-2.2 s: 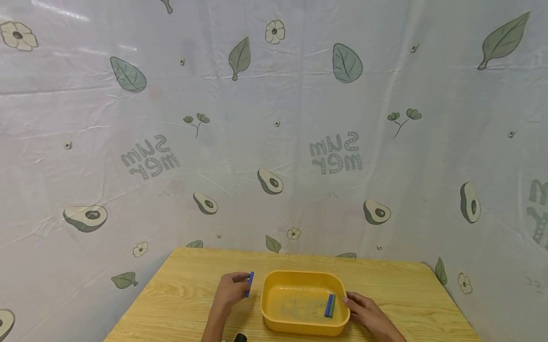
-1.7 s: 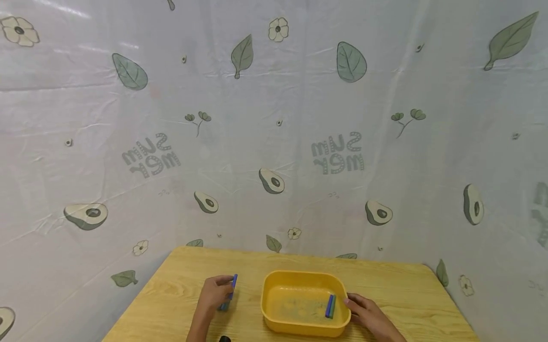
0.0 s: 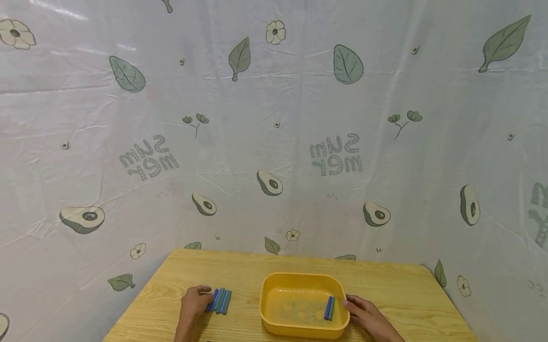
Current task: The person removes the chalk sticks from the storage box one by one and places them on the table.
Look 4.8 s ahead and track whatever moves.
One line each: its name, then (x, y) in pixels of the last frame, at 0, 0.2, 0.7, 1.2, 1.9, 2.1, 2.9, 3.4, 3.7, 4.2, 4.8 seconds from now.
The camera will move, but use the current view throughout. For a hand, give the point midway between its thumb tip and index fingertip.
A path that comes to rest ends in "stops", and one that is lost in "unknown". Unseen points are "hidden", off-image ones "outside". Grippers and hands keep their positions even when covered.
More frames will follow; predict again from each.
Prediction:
left hand: (217, 294) (218, 294) (218, 291) (225, 285) (250, 278) (256, 277) (287, 279) (303, 286) (311, 287) (329, 295) (335, 300)

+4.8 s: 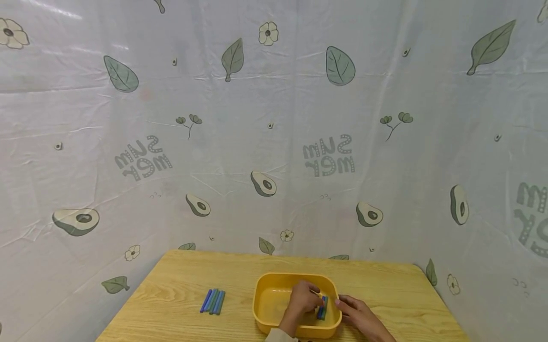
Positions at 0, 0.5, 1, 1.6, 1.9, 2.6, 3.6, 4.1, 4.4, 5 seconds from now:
blue chalk stick: (321, 308) (320, 307) (320, 306) (319, 304) (318, 303) (308, 296) (281, 282) (266, 275) (246, 273) (210, 283)
left hand: (328, 299) (328, 303) (326, 303) (325, 302) (325, 299) (316, 292) (289, 278) (274, 271) (254, 267) (215, 277)

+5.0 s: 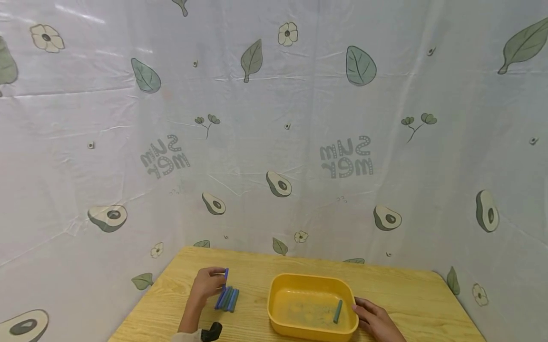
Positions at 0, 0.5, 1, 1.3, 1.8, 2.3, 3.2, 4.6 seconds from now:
blue chalk stick: (225, 280) (219, 288) (218, 293) stops
left hand: (230, 274) (225, 282) (225, 287) (225, 289) (224, 290) (224, 285) (263, 266) (300, 272)

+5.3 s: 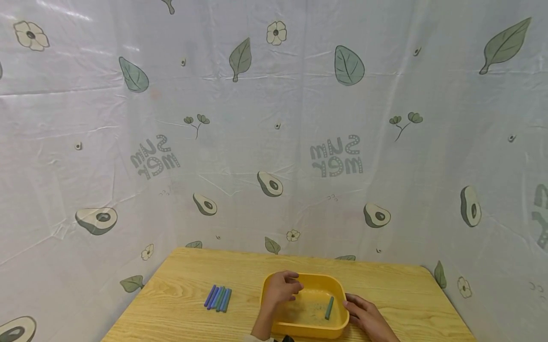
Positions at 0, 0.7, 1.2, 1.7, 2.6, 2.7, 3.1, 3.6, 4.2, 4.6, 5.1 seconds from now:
teal green chalk stick: (329, 308) (329, 308) (329, 308) (329, 308) (331, 303) (331, 302) (331, 301) (332, 301) (323, 299) (315, 295) (300, 288)
left hand: (307, 280) (321, 287) (333, 294) (337, 297) (336, 302) (336, 302) (337, 301) (338, 302) (330, 295) (322, 290) (307, 284)

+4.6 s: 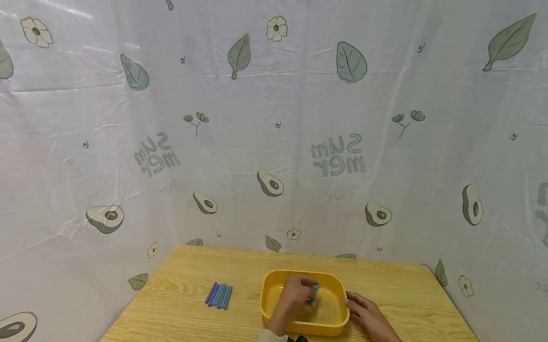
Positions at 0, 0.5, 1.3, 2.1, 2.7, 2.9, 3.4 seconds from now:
teal green chalk stick: (315, 294) (300, 287) (272, 280) (242, 281) (221, 284) (216, 285) (208, 290)
left hand: (322, 289) (307, 284) (280, 275) (248, 277) (227, 282) (221, 282) (214, 287)

